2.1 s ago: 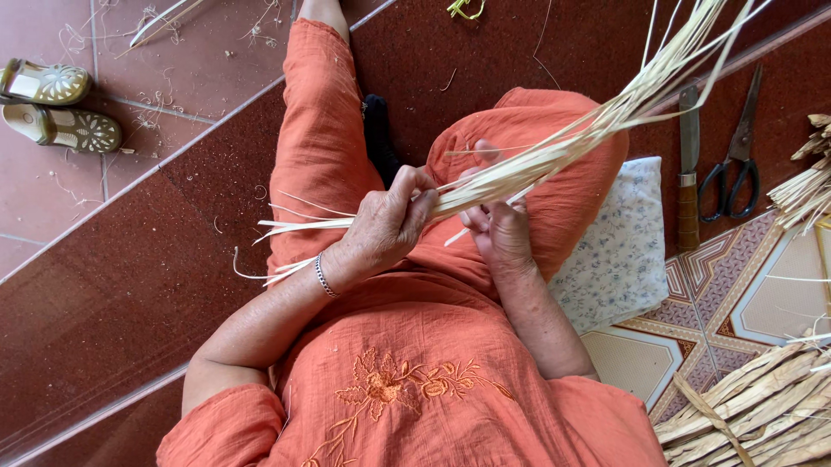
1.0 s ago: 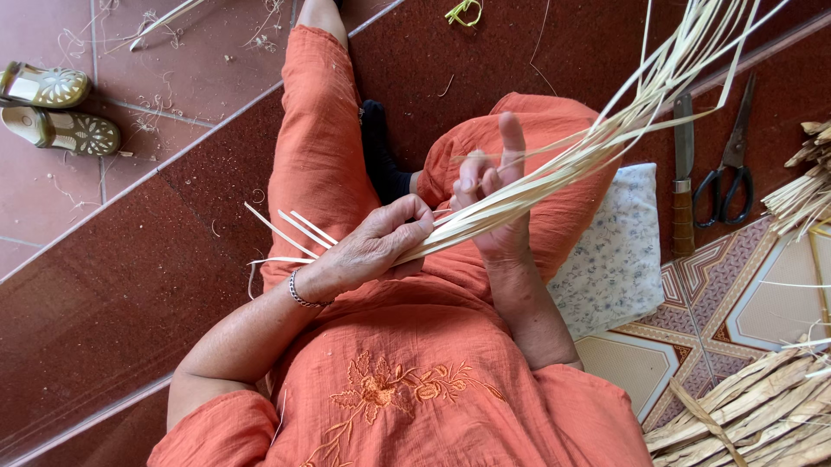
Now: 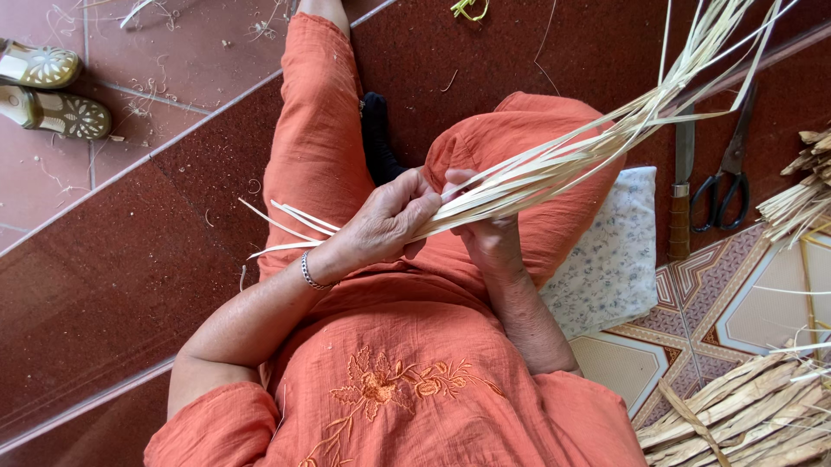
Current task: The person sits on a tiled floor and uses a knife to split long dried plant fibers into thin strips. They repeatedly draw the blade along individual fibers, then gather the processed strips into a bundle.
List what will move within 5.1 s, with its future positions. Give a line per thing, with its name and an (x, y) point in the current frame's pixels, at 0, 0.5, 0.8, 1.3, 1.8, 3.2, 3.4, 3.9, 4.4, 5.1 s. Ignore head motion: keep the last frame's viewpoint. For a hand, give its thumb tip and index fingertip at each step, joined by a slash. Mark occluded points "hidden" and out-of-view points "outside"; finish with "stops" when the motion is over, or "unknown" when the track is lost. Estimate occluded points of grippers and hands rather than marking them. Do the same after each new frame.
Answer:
bundle of thin pale fiber strips: (565, 165) (543, 149) (537, 87) (548, 108) (563, 115) (580, 125) (591, 118) (576, 130) (579, 132) (586, 130)
left hand: (437, 194)/(432, 208) (405, 221)/(414, 205) (432, 150)/(434, 133) (437, 152)/(444, 117) (355, 200)/(362, 191) (554, 106)/(560, 69) (599, 111)/(643, 46) (488, 132)/(474, 130) (465, 151)/(453, 150) (389, 141)/(378, 148)
right hand: (461, 207)/(453, 175) (488, 165)/(468, 165) (451, 163)/(437, 164) (485, 133)/(463, 132) (533, 127)/(513, 118) (493, 152)/(482, 158) (492, 154)/(483, 161) (496, 155)/(488, 161) (504, 152)/(500, 166) (530, 143)/(521, 150)

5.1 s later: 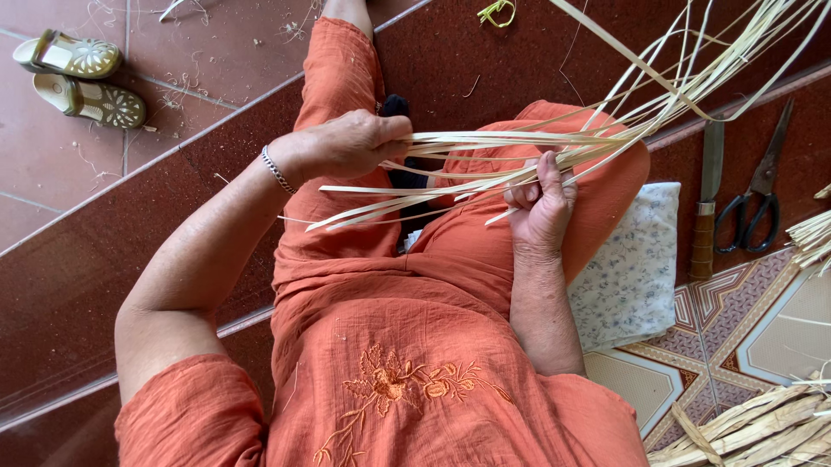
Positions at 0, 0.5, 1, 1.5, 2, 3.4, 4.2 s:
bundle of thin pale fiber strips: (610, 143) (613, 142) (617, 142) (621, 141) (614, 142) (578, 141) (556, 143)
left hand: (409, 145)/(398, 151) (424, 163)/(418, 165) (434, 156)/(427, 164) (432, 159)/(418, 164) (428, 167)/(417, 167) (436, 214)/(459, 173) (458, 221)/(462, 211)
right hand: (552, 153)/(542, 160) (547, 160)/(535, 145) (536, 161)/(537, 166) (551, 177)/(538, 188) (545, 207)/(510, 219) (478, 203)/(465, 204) (492, 196)/(461, 168)

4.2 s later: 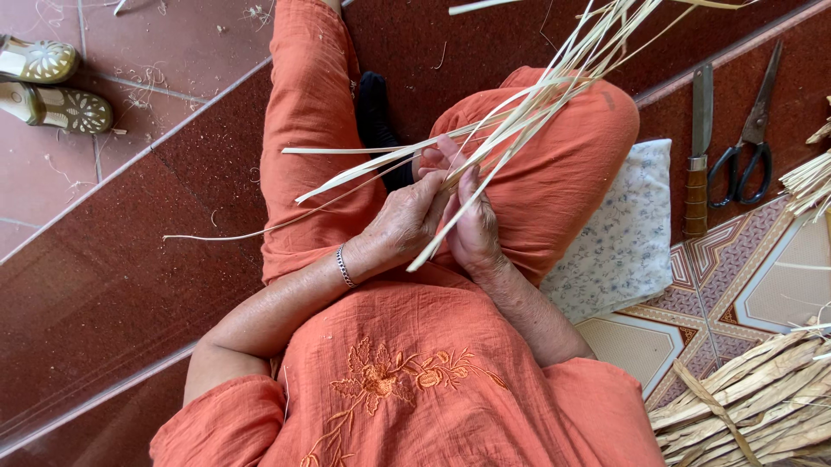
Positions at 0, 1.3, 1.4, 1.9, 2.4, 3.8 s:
bundle of thin pale fiber strips: (539, 104) (553, 104) (549, 102) (543, 104) (551, 108) (576, 88)
left hand: (446, 195)/(449, 185) (467, 230)/(454, 231) (446, 207)/(436, 215) (463, 178)/(453, 184) (417, 218)/(410, 216) (481, 40)/(476, 46)
right hand: (478, 165)/(444, 140) (496, 157)/(472, 158) (503, 153)/(474, 155) (495, 158)/(467, 158) (507, 149)/(482, 156) (493, 169)/(469, 170)

